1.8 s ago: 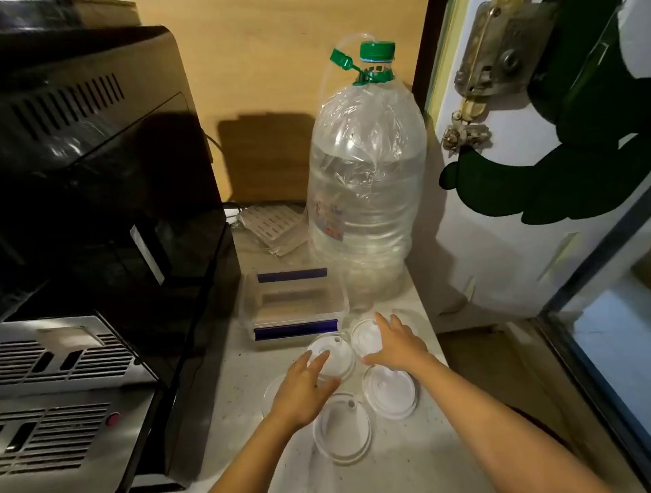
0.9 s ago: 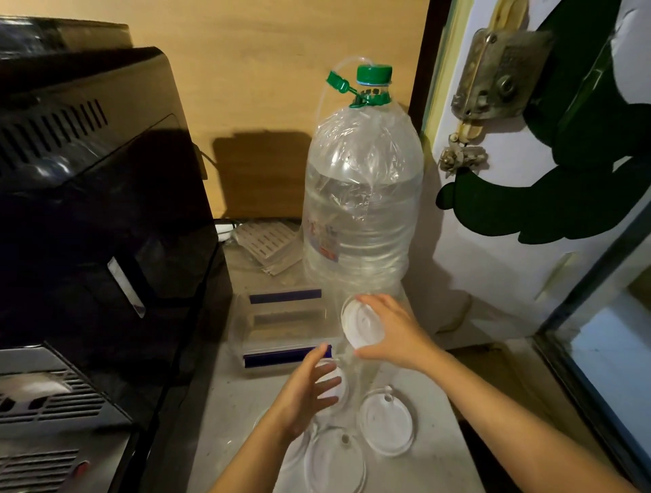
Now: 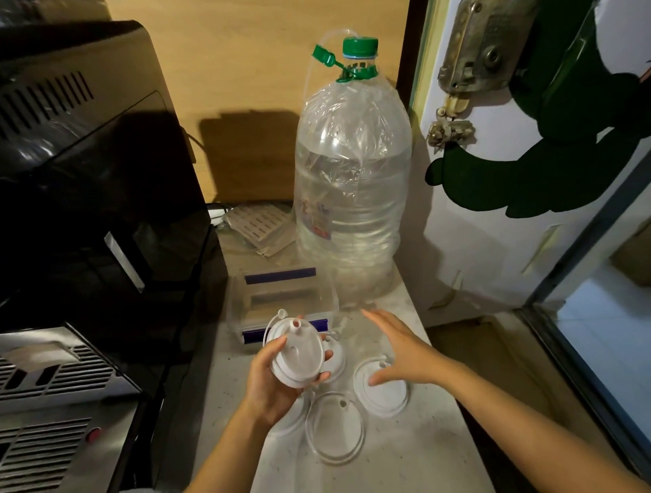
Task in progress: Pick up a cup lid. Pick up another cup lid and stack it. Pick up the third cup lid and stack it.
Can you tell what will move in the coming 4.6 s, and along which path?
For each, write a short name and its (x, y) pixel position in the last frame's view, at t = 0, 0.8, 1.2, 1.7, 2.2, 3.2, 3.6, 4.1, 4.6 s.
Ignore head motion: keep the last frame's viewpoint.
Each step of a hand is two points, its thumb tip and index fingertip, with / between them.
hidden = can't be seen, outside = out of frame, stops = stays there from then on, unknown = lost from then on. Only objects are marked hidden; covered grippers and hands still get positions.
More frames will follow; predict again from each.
white plastic cup lid: (296, 353) (297, 376) (299, 362) (291, 343) (281, 345) hidden hidden hidden hidden
white plastic cup lid: (381, 386) (374, 388) (362, 330) (308, 340) (294, 347) (245, 362) (254, 361) (284, 339) (282, 315)
white plastic cup lid: (330, 359) (330, 359) (330, 359) hidden hidden (311, 360) (323, 359) (341, 315) (305, 310)
left hand: (295, 344)/(316, 323) (300, 368)/(319, 351) (300, 349)/(325, 340) (283, 330)/(326, 318) (297, 349)/(321, 326) (254, 370)/(270, 339) (262, 364)/(274, 341) (291, 340)/(301, 323) (274, 306)/(320, 291)
right hand: (363, 381)/(359, 306) (368, 411)/(361, 360) (356, 361)/(346, 302) (301, 374)/(279, 312) (293, 380)/(270, 320) (306, 385)/(302, 334) (321, 378)/(312, 340) (341, 343)/(319, 302) (314, 341)/(278, 302)

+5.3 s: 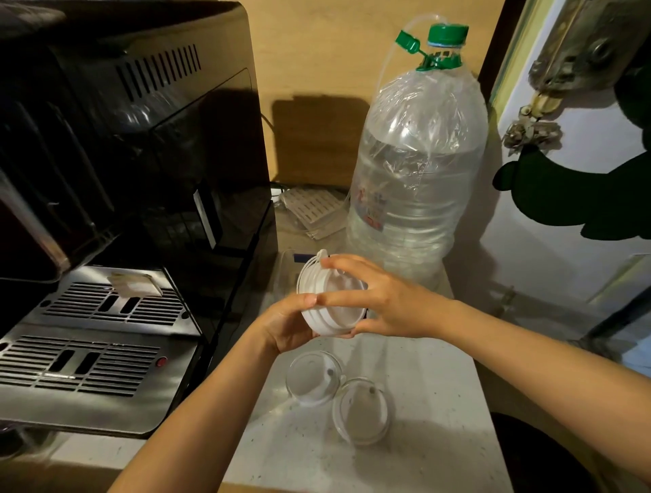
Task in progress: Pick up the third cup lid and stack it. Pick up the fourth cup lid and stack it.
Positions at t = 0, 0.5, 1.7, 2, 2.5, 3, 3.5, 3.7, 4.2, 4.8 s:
white plastic cup lid: (334, 296) (333, 299) (272, 367) (267, 379) (271, 375) (274, 363) (297, 328) hidden hidden hidden
white plastic cup lid: (313, 377) (313, 377) (313, 377) (304, 390) (307, 387) (314, 341) (322, 313) (317, 319) (318, 313) (312, 317)
left hand: (328, 301)/(357, 284) (333, 308)/(357, 287) (280, 387)/(293, 359) (278, 397)/(286, 363) (278, 382)/(289, 361) (281, 373)/(296, 350) (297, 326)/(322, 308) (301, 320)/(326, 300) (315, 318)/(338, 298) (315, 317)/(331, 299)
right hand: (342, 327)/(307, 289) (341, 333)/(311, 290) (307, 406)/(306, 341) (285, 398)/(303, 349) (296, 385)/(308, 368) (314, 366)/(310, 311) (333, 343)/(302, 296) (331, 340)/(299, 299) (331, 336)/(301, 312) (331, 341)/(299, 316)

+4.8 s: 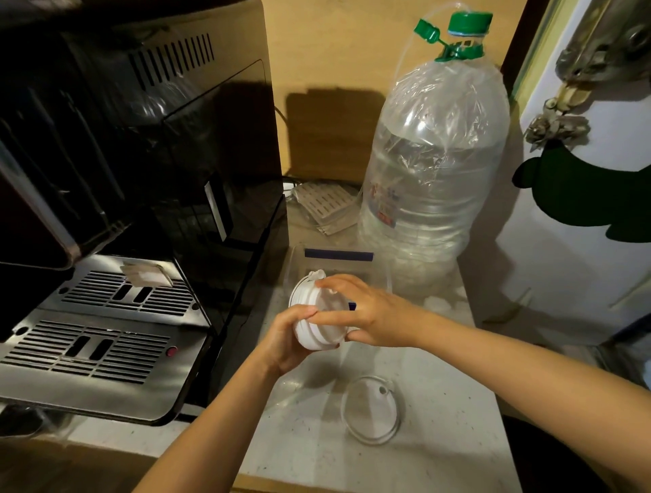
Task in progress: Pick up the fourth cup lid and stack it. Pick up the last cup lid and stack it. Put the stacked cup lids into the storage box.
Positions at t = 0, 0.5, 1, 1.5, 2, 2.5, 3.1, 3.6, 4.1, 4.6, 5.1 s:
white plastic cup lid: (320, 313) (313, 345) (322, 368) (317, 368) (322, 342) hidden hidden hidden hidden hidden hidden
white plastic cup lid: (369, 409) (369, 409) (363, 406) (364, 405) (373, 346) (357, 295) (347, 266) (346, 250) (342, 235) (347, 239) (339, 276)
left hand: (324, 313)/(341, 295) (317, 354)/(327, 327) (323, 379)/(339, 357) (322, 383)/(334, 353) (320, 343)/(338, 328) (329, 293)/(360, 285) (334, 265)/(360, 253) (346, 255)/(363, 233) (338, 229)/(357, 211) (341, 234)/(337, 233) (334, 272)/(325, 273)
right hand: (339, 338)/(308, 312) (352, 387)/(361, 324) (340, 422)/(370, 373) (345, 418)/(371, 375) (357, 374)/(372, 312) (349, 324)/(346, 253) (347, 302)/(337, 232) (343, 283)/(334, 217) (348, 236)/(347, 214) (352, 235)/(354, 229) (341, 272)/(347, 269)

